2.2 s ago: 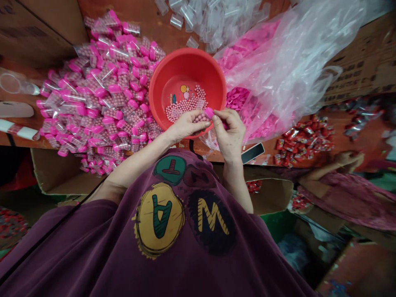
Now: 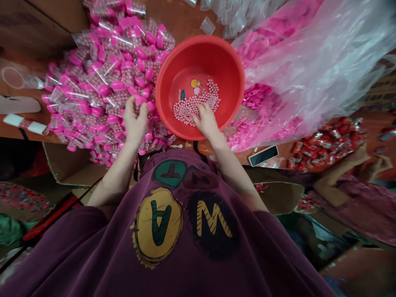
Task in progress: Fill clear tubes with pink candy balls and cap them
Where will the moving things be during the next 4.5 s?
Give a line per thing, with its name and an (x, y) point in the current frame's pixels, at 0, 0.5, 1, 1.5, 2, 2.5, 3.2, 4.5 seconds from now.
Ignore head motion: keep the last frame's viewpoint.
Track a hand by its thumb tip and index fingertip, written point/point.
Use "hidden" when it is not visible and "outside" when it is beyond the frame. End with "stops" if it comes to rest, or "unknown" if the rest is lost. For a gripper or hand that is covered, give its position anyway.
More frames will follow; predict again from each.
clear candy tube: (196, 110) (210, 104) (187, 112) (203, 110) (189, 116) (207, 130) (219, 126) (209, 128)
pink tube cap: hidden hidden hidden hidden hidden (242, 125) (235, 117) (218, 122)
right hand: (189, 118)/(188, 107) (206, 115)/(201, 115) (179, 114)/(180, 106) (193, 116)/(196, 93) (194, 119)/(195, 115) (241, 126)/(237, 120) (233, 122)/(231, 112) (222, 129)/(215, 116)

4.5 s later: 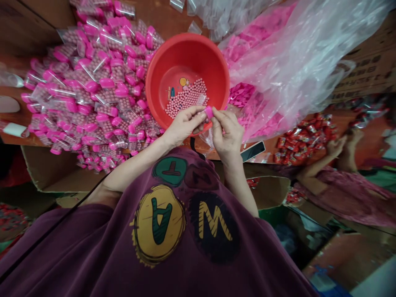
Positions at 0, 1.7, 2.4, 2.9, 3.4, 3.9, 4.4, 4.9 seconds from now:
pink tube cap: (209, 112) (126, 86) hidden hidden hidden hidden hidden hidden
clear candy tube: (201, 100) (200, 103) (192, 109) (195, 114) (194, 102) (179, 102) (189, 106) (183, 113)
left hand: (209, 111)/(210, 113) (136, 93)/(123, 78) (185, 103)/(185, 99) (170, 103)/(162, 91) (167, 93)/(159, 81) (180, 104)/(180, 92) (185, 100)/(193, 97) (184, 108)/(189, 109)
right hand: (212, 120)/(205, 109) (191, 113)/(189, 106) (184, 110)/(194, 96) (190, 109)/(191, 107) (189, 110)/(184, 109) (177, 105)/(183, 96) (196, 107)/(194, 88) (185, 120)/(189, 107)

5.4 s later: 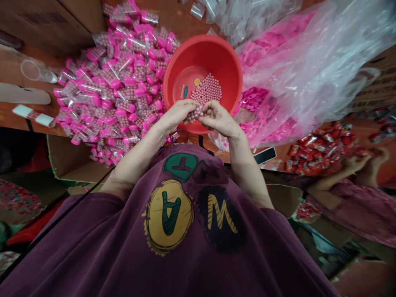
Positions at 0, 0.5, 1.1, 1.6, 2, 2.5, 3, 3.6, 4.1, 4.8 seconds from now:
clear candy tube: (193, 115) (192, 115) (207, 110) (213, 114) (219, 109) (216, 111) (216, 108) (209, 110) (210, 112) (209, 117)
pink tube cap: hidden hidden hidden hidden (238, 110) (239, 97) (221, 99) (215, 101) (217, 102) (217, 108)
left hand: (195, 108)/(201, 109) (195, 109)/(199, 108) (206, 100)/(211, 101) (213, 104)/(217, 107) (217, 99)/(225, 101) (218, 103)/(223, 100) (218, 104)/(220, 101) (218, 104)/(217, 101) (218, 103)/(218, 100) (219, 108)/(216, 110)
right hand: (196, 120)/(203, 112) (196, 119)/(204, 115) (216, 107)/(217, 108) unknown

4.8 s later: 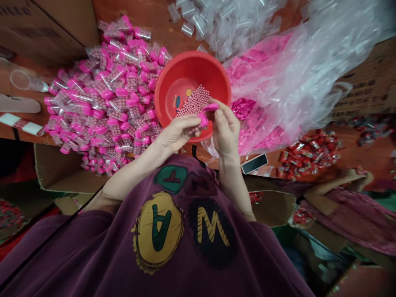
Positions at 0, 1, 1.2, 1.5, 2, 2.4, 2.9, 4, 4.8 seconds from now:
clear candy tube: (196, 127) (200, 122) (198, 124) (198, 125) (196, 129) (183, 128) hidden hidden hidden
pink tube cap: (204, 119) (205, 116) (202, 117) (203, 119) (199, 122) (184, 121) hidden hidden hidden
left hand: (205, 119)/(203, 121) (203, 117)/(208, 117) (200, 115)/(205, 117) (200, 117)/(204, 120) (199, 120)/(202, 122) (183, 119)/(187, 118) (149, 100)/(141, 89) (160, 90)/(154, 78) (205, 57)/(211, 50)
right hand: (213, 111)/(205, 101) (191, 128)/(203, 107) (193, 128)/(199, 111) (197, 126)/(198, 114) (188, 131)/(195, 117) (176, 131)/(182, 116) (238, 115)/(233, 112) (233, 80)/(227, 82) (222, 47)/(230, 28)

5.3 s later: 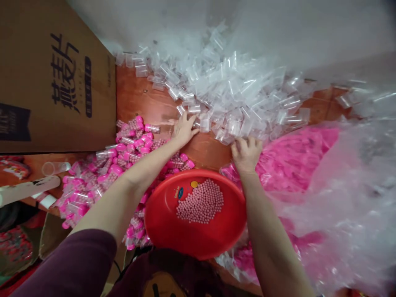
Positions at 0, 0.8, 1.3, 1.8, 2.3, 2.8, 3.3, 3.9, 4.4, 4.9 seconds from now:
red plastic bowl: (196, 213) (196, 213) (196, 213) (196, 213) (196, 213) (196, 213) (196, 213) (196, 213) (187, 188) (187, 186)
bunch of empty clear tubes: hidden (200, 130) (233, 163) (208, 203) (216, 239) (217, 241) (208, 246) stops
bunch of empty clear tubes: (193, 122) (183, 116) (183, 111) (180, 179) (198, 253) (198, 241) (182, 242) stops
clear candy tube: hidden hidden hidden hidden hidden hidden (188, 278) (205, 234) (197, 191) (185, 203)
left hand: (198, 129)/(196, 118) (187, 117)/(185, 110) (182, 122)/(180, 112) (185, 177)/(186, 172) (199, 264)/(199, 257) (199, 260)/(205, 236) (182, 274)/(185, 274) (166, 231)/(167, 223) (163, 193)/(161, 191) (169, 225)/(171, 225)
right hand: (236, 141)/(233, 140) (195, 135)/(191, 134) (227, 167)/(224, 156) (201, 217)/(200, 210) (210, 243)/(209, 240) (214, 247)/(215, 241) (189, 288)/(185, 274) (199, 237)/(199, 226) (196, 196)/(192, 196) (179, 207)/(180, 197)

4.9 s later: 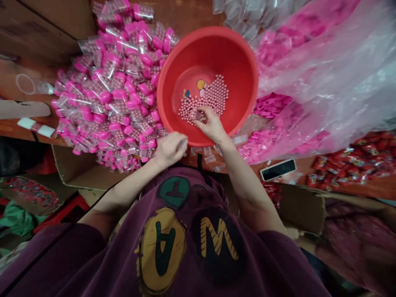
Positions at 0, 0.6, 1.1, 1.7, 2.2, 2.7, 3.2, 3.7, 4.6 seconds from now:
clear candy tube: (200, 116) (214, 115) (204, 130) (196, 133) (196, 132) (194, 134) (194, 136) (193, 135) (184, 131)
left hand: (185, 139)/(187, 138) (207, 152)/(198, 142) (208, 127)/(211, 125) (201, 109)/(207, 126) (191, 103)/(208, 127) (190, 106)/(202, 131) (194, 109)/(203, 129) (195, 110)/(200, 133) (192, 116)/(190, 125)
right hand: (194, 121)/(193, 110) (204, 117)/(222, 96) (205, 135)/(204, 118) (211, 129)/(215, 128) (199, 136)/(199, 126) (197, 139)/(203, 131) (194, 142)/(202, 133) (195, 140)/(202, 132) (198, 136)/(196, 136)

